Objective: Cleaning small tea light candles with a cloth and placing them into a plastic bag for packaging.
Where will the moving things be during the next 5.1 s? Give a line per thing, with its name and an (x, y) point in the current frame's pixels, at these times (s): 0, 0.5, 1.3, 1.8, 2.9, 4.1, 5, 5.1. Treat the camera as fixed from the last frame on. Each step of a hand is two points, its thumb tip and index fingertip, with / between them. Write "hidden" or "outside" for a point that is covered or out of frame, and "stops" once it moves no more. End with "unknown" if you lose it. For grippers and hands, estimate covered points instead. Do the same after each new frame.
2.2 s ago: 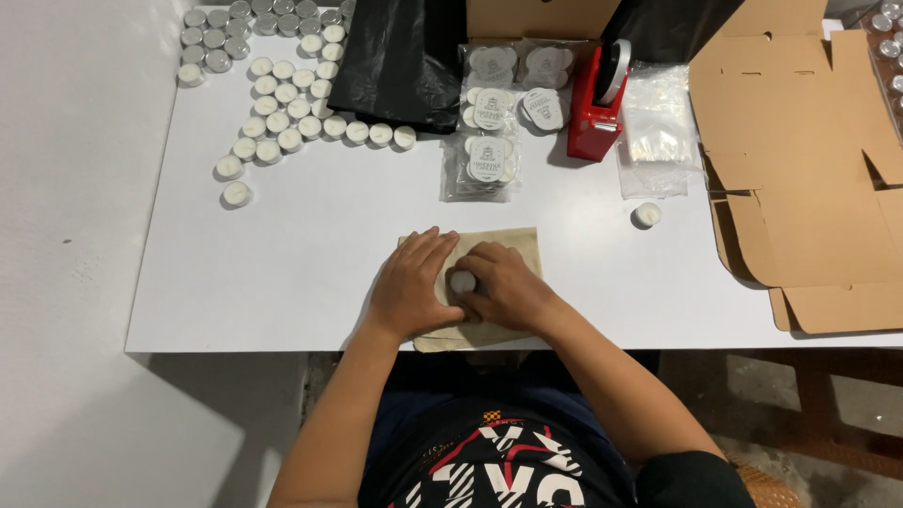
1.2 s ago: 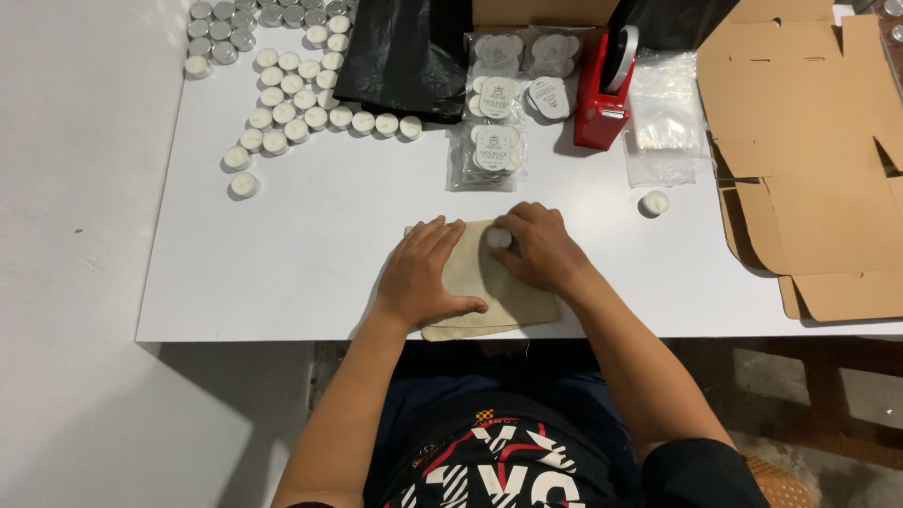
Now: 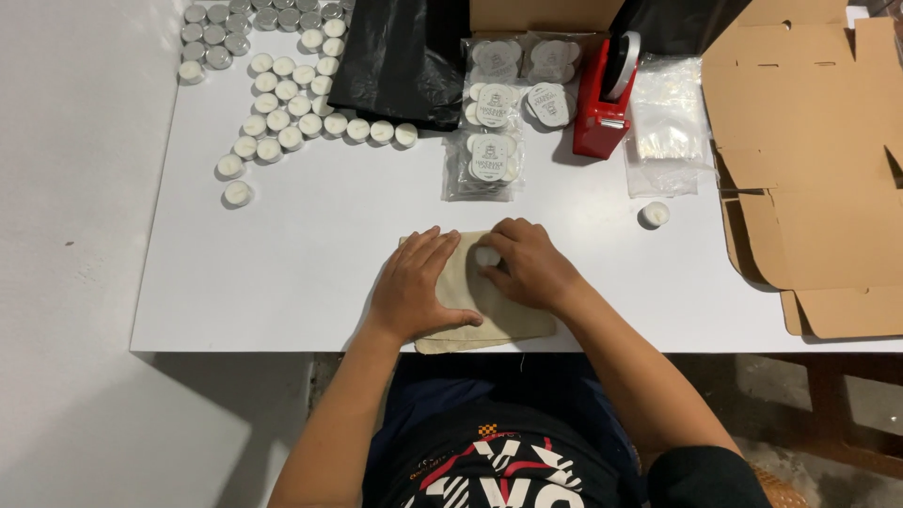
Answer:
small tea light candle in metal cup: (487, 257) (475, 258) (473, 260) (476, 275) (481, 252) (481, 253) (480, 262) (484, 261)
right hand: (488, 271)/(481, 245) (474, 274)/(467, 245) (469, 277)/(463, 248) (473, 289)/(464, 261) (477, 268)/(475, 240) (476, 271)/(478, 242) (476, 273)/(473, 246) (484, 261)/(476, 248)

